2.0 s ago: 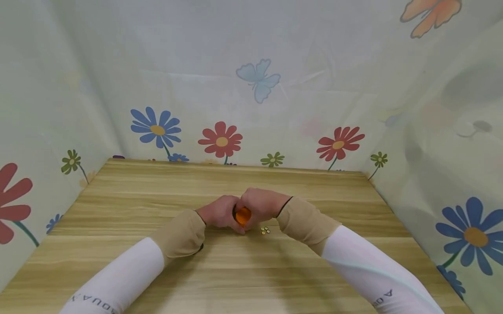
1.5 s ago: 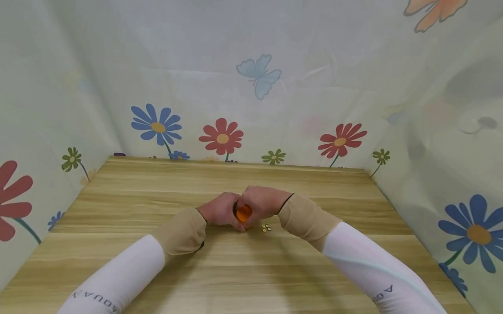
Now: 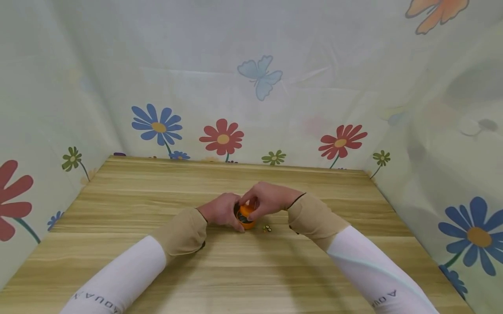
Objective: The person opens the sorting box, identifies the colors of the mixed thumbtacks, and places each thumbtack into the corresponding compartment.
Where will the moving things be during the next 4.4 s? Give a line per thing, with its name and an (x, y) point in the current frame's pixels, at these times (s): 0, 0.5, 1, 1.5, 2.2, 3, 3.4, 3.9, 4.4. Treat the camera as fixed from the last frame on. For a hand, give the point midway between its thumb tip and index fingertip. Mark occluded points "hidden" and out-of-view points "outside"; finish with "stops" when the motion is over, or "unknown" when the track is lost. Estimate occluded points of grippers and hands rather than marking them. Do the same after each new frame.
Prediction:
round orange tin lid: (248, 210) (257, 204) (264, 202) (266, 205) (268, 207) (268, 207) (264, 207) stops
right hand: (249, 211) (260, 204) (264, 202) (266, 205) (272, 206) (270, 206) (267, 208) (269, 222) (268, 223)

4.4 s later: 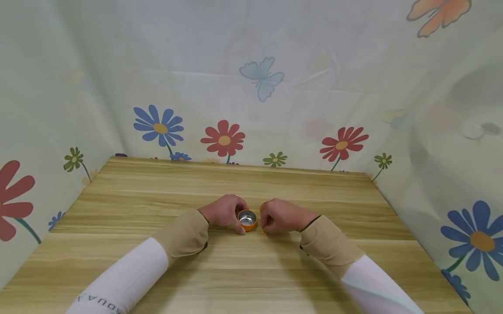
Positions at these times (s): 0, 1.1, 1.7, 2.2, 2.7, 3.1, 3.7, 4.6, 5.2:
green thumbtack: hidden hidden (260, 206) (256, 202) (262, 197) (268, 194) (268, 199) (259, 198) (250, 205)
right hand: (269, 225) (268, 221) (265, 205) (263, 203) (266, 199) (270, 196) (271, 200) (265, 201) (256, 206)

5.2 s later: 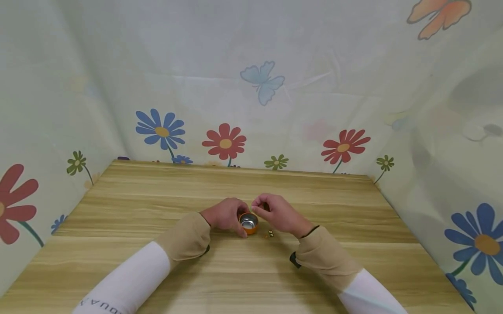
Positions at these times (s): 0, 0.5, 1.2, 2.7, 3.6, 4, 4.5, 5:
black thumbtack: (270, 232) (270, 232) (270, 232) (270, 232) (270, 232) (271, 232) (264, 223) (257, 214)
right hand: (257, 208) (254, 214) (253, 217) (252, 215) (275, 226) (274, 227) (268, 220) (265, 213)

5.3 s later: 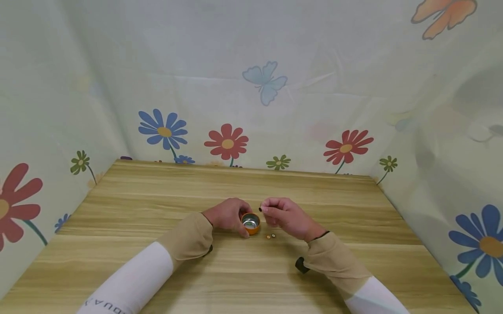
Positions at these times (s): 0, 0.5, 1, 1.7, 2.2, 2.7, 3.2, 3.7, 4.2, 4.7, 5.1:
black thumbtack: (260, 209) (266, 206) (272, 203) (273, 205) (265, 206) (250, 206) (251, 215) hidden hidden hidden hidden
right hand: (266, 210) (270, 208) (274, 206) (276, 207) (269, 207) (257, 206) (257, 214) (260, 218) stops

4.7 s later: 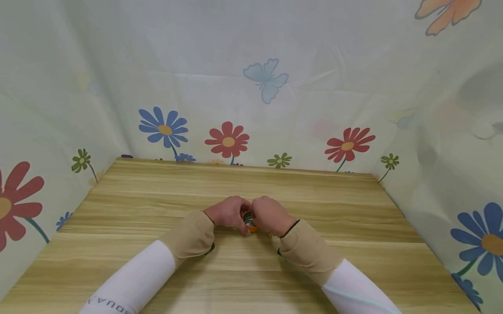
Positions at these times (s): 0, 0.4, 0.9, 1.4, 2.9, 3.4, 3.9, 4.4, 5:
orange thumbtack: (269, 234) (269, 234) (269, 234) hidden (261, 218) (261, 217) (264, 216) (267, 219) (255, 214)
right hand: (260, 215) (261, 215) (273, 225) (275, 230) (265, 218) (264, 218) (265, 218) (271, 221) (261, 215)

